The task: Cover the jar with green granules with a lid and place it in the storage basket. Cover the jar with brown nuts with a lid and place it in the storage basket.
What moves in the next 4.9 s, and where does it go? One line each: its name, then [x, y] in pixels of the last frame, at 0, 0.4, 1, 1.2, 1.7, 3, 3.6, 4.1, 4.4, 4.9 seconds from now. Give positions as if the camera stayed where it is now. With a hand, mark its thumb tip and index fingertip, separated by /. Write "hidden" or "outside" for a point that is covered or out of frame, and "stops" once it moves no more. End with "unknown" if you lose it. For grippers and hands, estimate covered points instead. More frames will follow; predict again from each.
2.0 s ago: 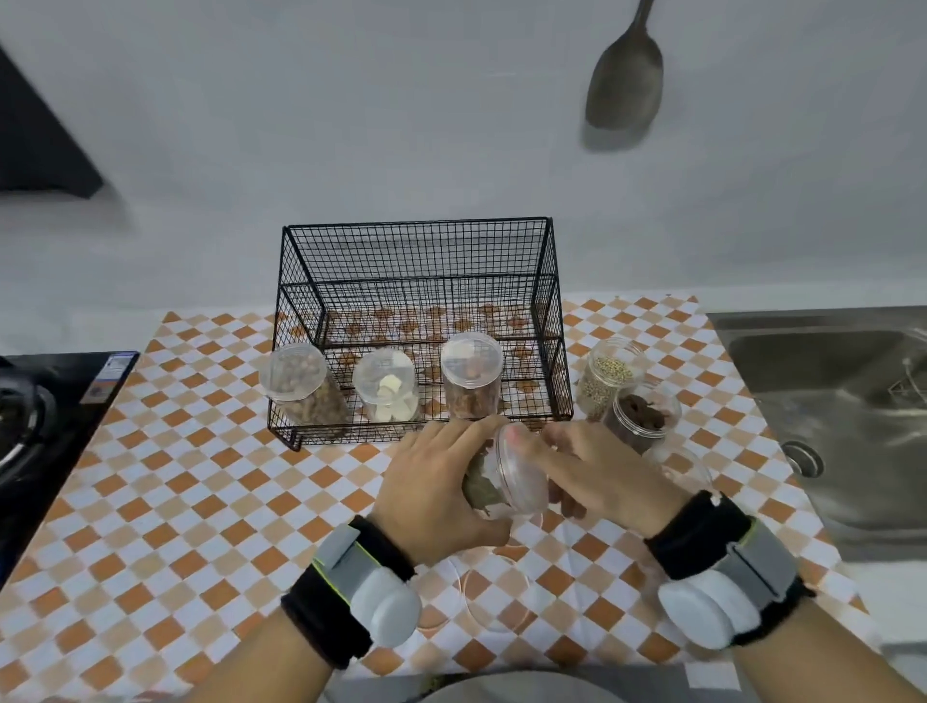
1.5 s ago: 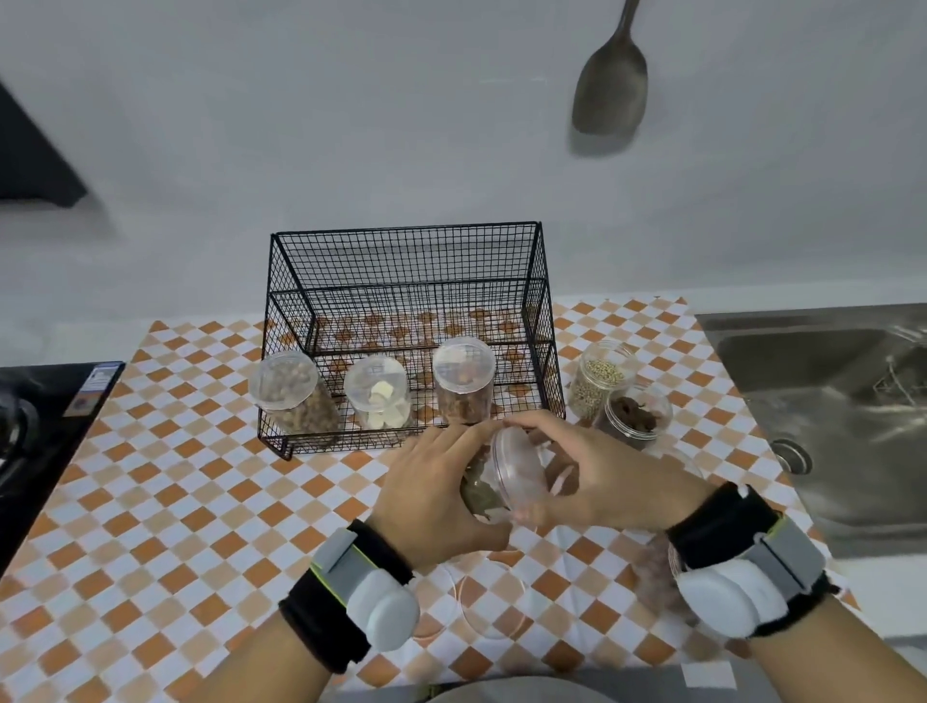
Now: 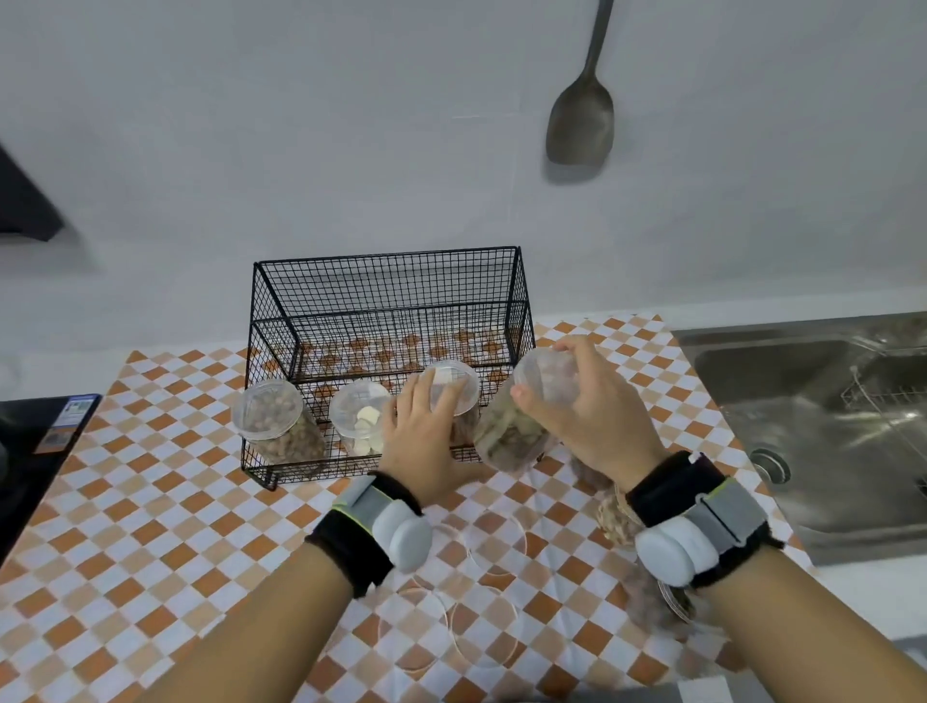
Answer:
clear jar of green granules: [519, 417] [515, 390] [499, 401] [499, 406] [497, 410] [507, 403] stops
clear plastic lid: [546, 378] [526, 353] [502, 368] [501, 377] [502, 383] [509, 385] stops
clear jar of brown nuts: [669, 597] [669, 597] [669, 597] [669, 597] [669, 597] [669, 597] [682, 592] [675, 593] [669, 597] [651, 573]
clear plastic lid: [492, 544] [492, 544] [492, 544] [492, 544] [492, 544] [492, 544] [502, 539] [533, 508] [554, 495] [582, 486]
left hand: [491, 460]/[462, 372] [470, 406]/[443, 379] [463, 409]/[433, 375] [464, 411]/[431, 375] [465, 419]/[433, 382] [526, 576]/[526, 492] [519, 575]/[521, 495] [557, 536]/[544, 463] [588, 528]/[552, 485] [609, 483]/[598, 456]
right hand: [515, 386]/[554, 345] [496, 359]/[536, 325] [477, 377]/[511, 350] [474, 388]/[509, 361] [472, 401]/[511, 360] [665, 494]/[680, 470] [667, 638]/[728, 542] [654, 627]/[700, 561] [654, 637]/[691, 563] [648, 623]/[674, 518]

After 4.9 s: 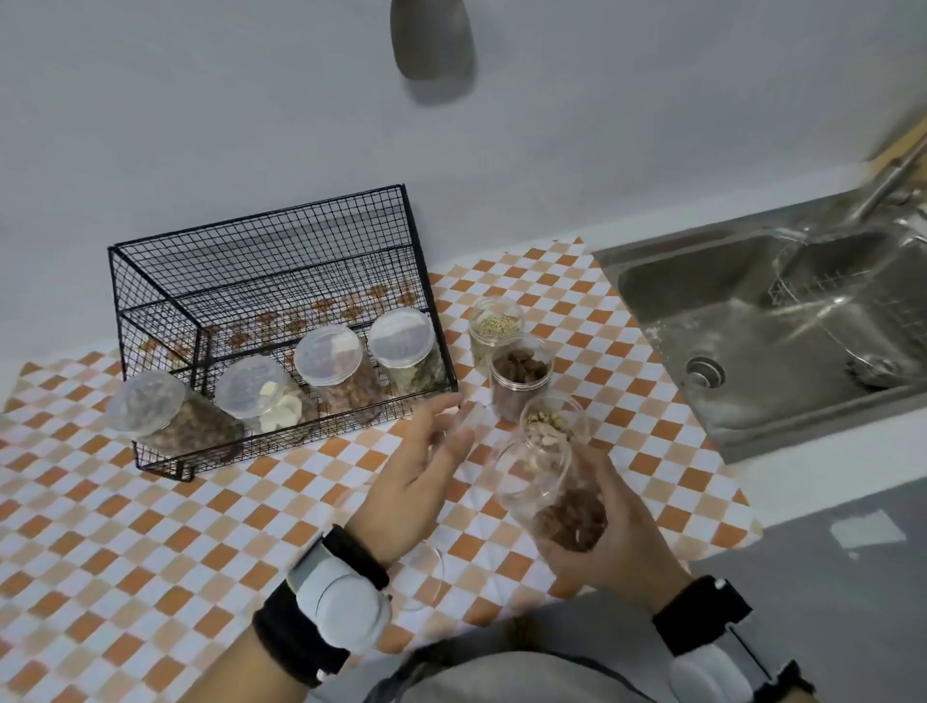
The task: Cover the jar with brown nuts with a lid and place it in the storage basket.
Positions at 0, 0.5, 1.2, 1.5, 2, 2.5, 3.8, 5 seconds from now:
clear jar of brown nuts: [556, 500] [494, 512] [337, 475] [287, 475] [237, 445] [238, 445] [124, 356] [169, 326]
clear plastic lid: [455, 431] [431, 472] [193, 460] [138, 457] [92, 440] [84, 426] [52, 331] [144, 304]
left hand: [470, 425]/[470, 397] [450, 466]/[442, 429] [184, 443]/[218, 412] [125, 436]/[162, 417] [52, 398]/[125, 387] [55, 398]/[111, 383] [81, 347]/[49, 288] [179, 319]/[131, 281]
right hand: [533, 551]/[558, 446] [470, 561]/[470, 459] [273, 549]/[316, 430] [202, 522]/[252, 445] [145, 476]/[215, 399] [216, 406]/[232, 443] [271, 455]/[271, 463] [343, 470]/[335, 482]

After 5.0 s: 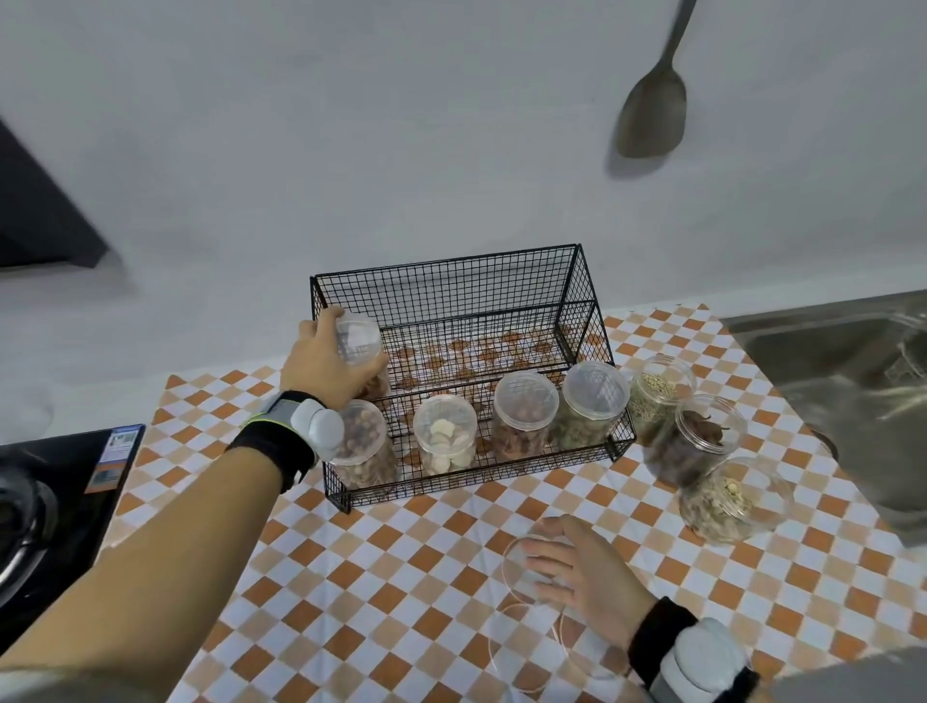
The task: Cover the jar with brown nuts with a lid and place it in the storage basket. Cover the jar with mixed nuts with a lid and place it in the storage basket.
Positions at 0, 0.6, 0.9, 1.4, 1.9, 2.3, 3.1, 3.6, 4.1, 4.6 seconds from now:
clear jar of brown nuts: [362, 359] [364, 374] [364, 380] stops
clear plastic lid: [353, 338] [359, 360] [360, 366] [363, 363] [359, 371] stops
clear jar of mixed nuts: [733, 502] [733, 502] [733, 502] [733, 502] [733, 502] [733, 502] [737, 504] [741, 501] [737, 517] [688, 538]
clear plastic lid: [533, 570] [533, 570] [533, 570] [533, 570] [533, 570] [533, 570] [533, 570] [538, 566] [571, 529] [590, 492]
left hand: [390, 355]/[345, 315] [392, 381]/[338, 362] [395, 381]/[340, 365] [407, 366]/[352, 347] [536, 421]/[517, 387] [587, 520]/[588, 492] [572, 596]/[545, 514] [571, 592]/[541, 517] [613, 553]/[578, 509] [631, 499]/[589, 494]
right hand: [549, 522]/[532, 533] [559, 524]/[540, 537] [559, 527]/[542, 538] [573, 527]/[558, 536] [592, 560]/[609, 539] [663, 565]/[682, 575] [704, 539]/[761, 508] [703, 518]/[762, 488] [700, 540]/[755, 507] [659, 582]/[702, 503]

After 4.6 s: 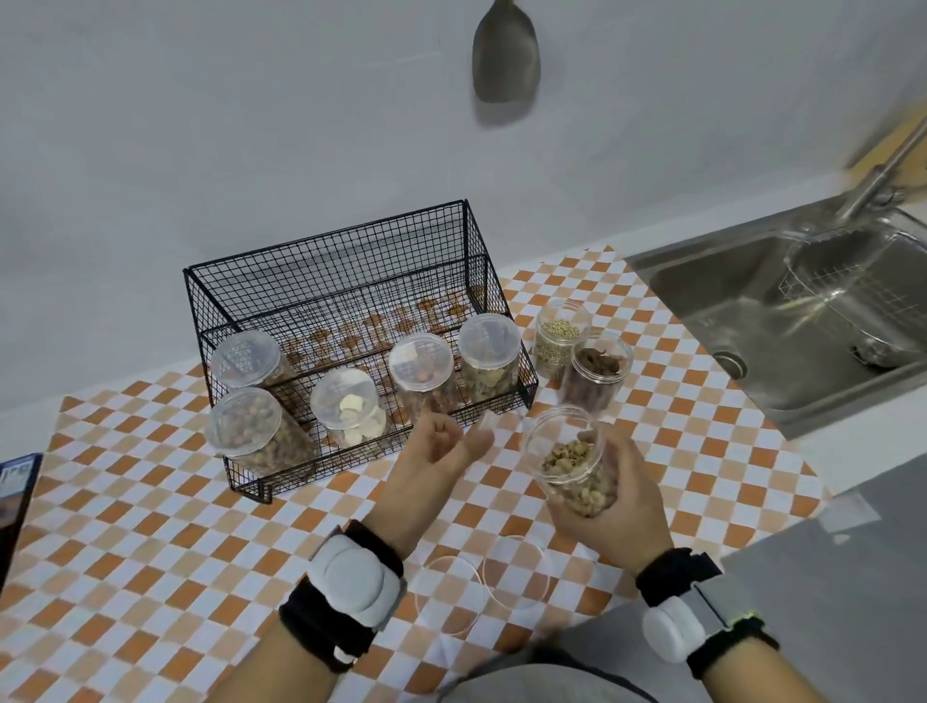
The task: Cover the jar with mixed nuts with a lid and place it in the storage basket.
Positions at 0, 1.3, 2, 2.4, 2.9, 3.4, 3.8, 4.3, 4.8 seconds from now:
clear jar of mixed nuts: [572, 464] [482, 467] [463, 461] [467, 465] [465, 451] [469, 460] [469, 454] stops
clear plastic lid: [466, 436] [424, 441] [411, 430] [408, 434] [406, 427] [407, 426] [412, 421] [407, 420] [411, 428]
left hand: [494, 434]/[471, 439] [461, 432]/[447, 412] [427, 420]/[431, 403] [434, 427]/[430, 393] [414, 395]/[431, 394] [428, 404]/[438, 391] [431, 400]/[445, 384] [425, 394]/[437, 384] [424, 391]/[440, 400]
right hand: [547, 509]/[584, 430] [472, 515]/[509, 393] [482, 485]/[487, 429] [492, 423]/[460, 468] [475, 465]/[491, 411] [501, 408]/[447, 467] [498, 403]/[461, 453] [501, 409]/[480, 424] [507, 427]/[498, 407]

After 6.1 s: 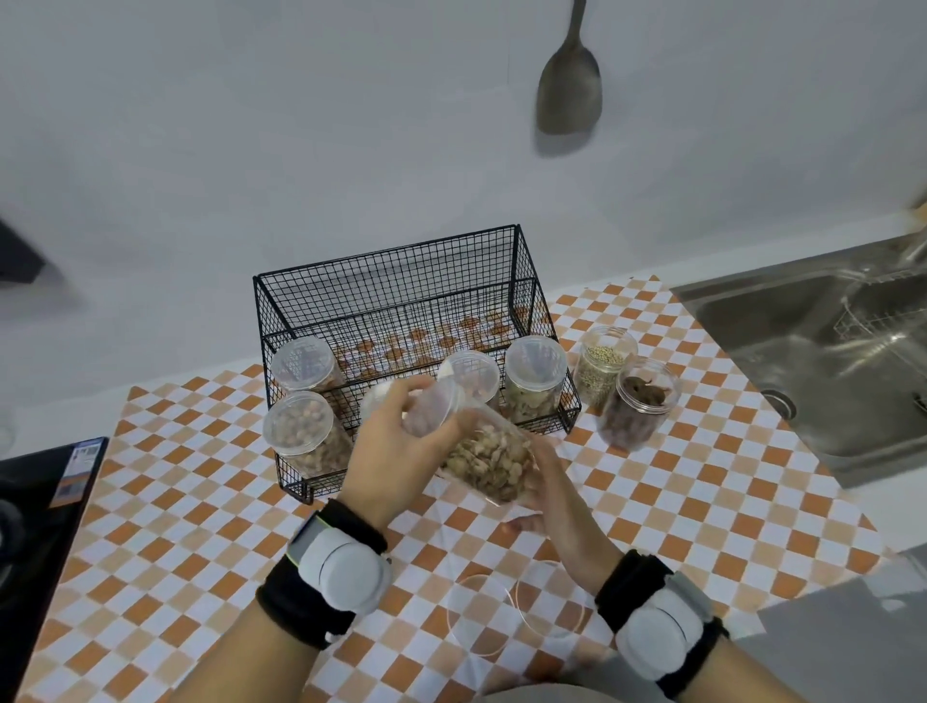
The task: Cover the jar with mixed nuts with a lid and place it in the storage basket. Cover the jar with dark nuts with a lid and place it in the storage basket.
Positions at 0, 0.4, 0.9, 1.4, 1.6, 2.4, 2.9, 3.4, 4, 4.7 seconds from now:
clear jar of mixed nuts: [475, 444] [412, 378] [373, 328] [379, 331] [385, 337] [393, 354] [393, 356] stops
clear plastic lid: [430, 407] [376, 342] [349, 295] [365, 301] [372, 307] [387, 338] [387, 343] [382, 349] stops
clear plastic lid: [550, 600] [550, 600] [550, 600] [550, 600] [550, 600] [550, 600] [550, 600] [550, 600] [547, 590] [589, 558]
left hand: [476, 412]/[440, 379] [416, 346]/[379, 317] [391, 302]/[337, 271] [405, 312]/[353, 283] [409, 320]/[360, 290] [417, 351]/[372, 327] [425, 353]/[372, 334] [437, 341]/[405, 323] [505, 448]/[497, 425] [581, 458]/[571, 420]
right hand: [535, 436]/[505, 431] [511, 473]/[510, 450] [537, 466]/[528, 466] [546, 466]/[538, 468] [545, 468]/[538, 468] [547, 475]/[538, 475] [551, 479]/[543, 479] [562, 483]/[554, 482] [533, 624]/[526, 530] [576, 581]/[574, 510]

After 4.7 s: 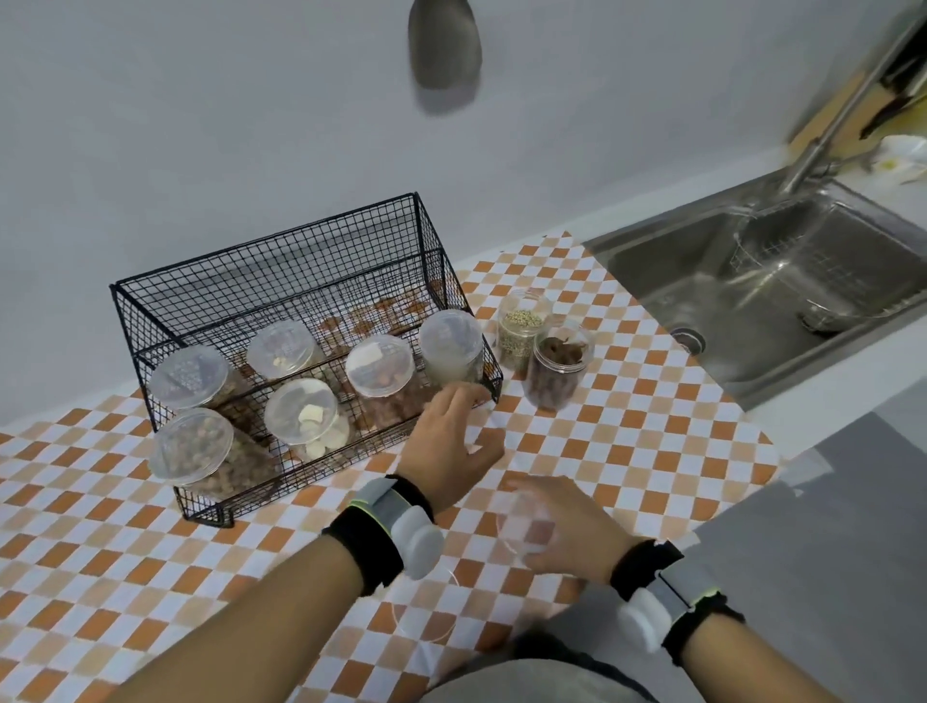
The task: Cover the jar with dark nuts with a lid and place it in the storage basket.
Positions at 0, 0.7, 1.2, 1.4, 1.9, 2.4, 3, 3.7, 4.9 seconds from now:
clear jar of dark nuts: [558, 364] [561, 360] [565, 355] [573, 362] [551, 400] [477, 440] [434, 464] stops
clear plastic lid: [527, 522] [617, 443] [645, 422] [649, 421] [629, 400] [521, 428] [465, 449] stops
left hand: [502, 430]/[489, 393] [585, 389]/[529, 352] [605, 379]/[551, 340] [613, 387]/[560, 348] [581, 438]/[544, 374] [503, 487]/[474, 390] [460, 508]/[434, 406] [453, 510]/[427, 406] [452, 511]/[429, 410]
right hand: [515, 549]/[507, 479] [600, 459]/[612, 409] [625, 430]/[646, 386] [643, 424]/[667, 400] [624, 417]/[661, 426] [523, 473]/[503, 377] [471, 495]/[436, 403] [434, 474]/[429, 404] [433, 487]/[433, 416]

